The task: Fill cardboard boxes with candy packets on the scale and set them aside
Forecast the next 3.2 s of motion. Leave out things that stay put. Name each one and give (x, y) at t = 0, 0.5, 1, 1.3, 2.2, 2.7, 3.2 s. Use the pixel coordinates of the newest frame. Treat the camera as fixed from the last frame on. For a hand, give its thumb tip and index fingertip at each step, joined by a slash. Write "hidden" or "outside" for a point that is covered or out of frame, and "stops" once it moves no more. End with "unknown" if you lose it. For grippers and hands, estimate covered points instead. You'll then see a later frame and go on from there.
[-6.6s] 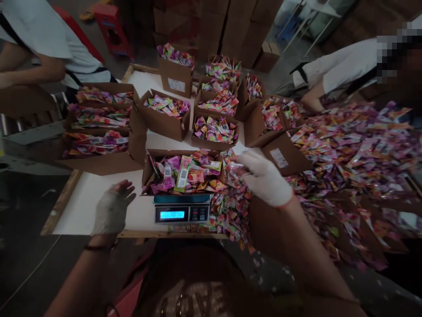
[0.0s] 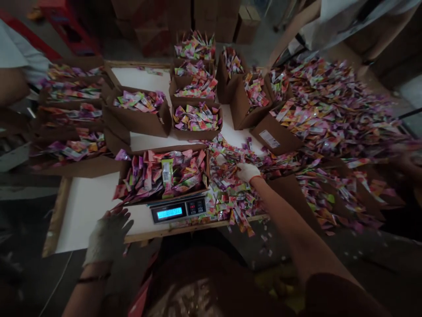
open cardboard box of candy: (165, 175) (165, 175) (165, 175) (165, 175) (165, 175) (78, 210) (62, 178)
bunch of candy packets: hidden (144, 178) (217, 154) hidden hidden hidden hidden
right hand: (239, 173)/(236, 170) (159, 178)/(147, 167) (265, 156)/(252, 160) (232, 162)/(220, 152) (228, 197)/(226, 192) (136, 194)/(139, 176) (166, 168)/(165, 166)

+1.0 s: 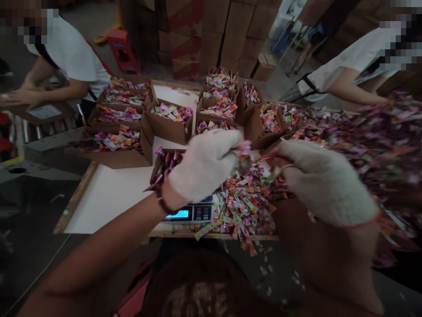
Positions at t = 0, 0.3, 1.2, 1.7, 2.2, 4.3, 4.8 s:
open cardboard box of candy: (173, 173) (173, 173) (173, 173) (116, 184) (104, 158) hidden hidden
open cardboard box of candy: (303, 225) (303, 225) (303, 225) (303, 225) (303, 225) (287, 232) (189, 164)
left hand: (233, 151)/(235, 158) (208, 150)/(210, 138) (147, 178)/(143, 176) unknown
right hand: (279, 164)/(268, 166) (253, 164)/(243, 156) (235, 208)/(233, 203) (159, 184)/(162, 170) (183, 169)/(181, 168) (299, 268)/(284, 251) (189, 181)/(187, 186)

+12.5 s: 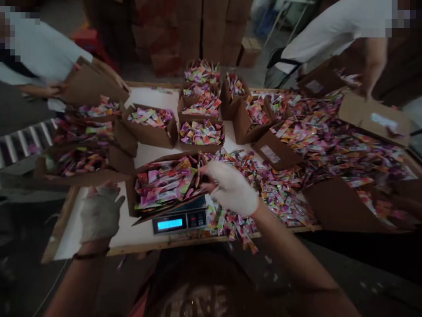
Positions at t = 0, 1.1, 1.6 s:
small handful of candy packets: hidden (210, 159) (168, 177)
right hand: (199, 184)/(191, 176) (211, 163)/(199, 158) (175, 185)/(167, 172)

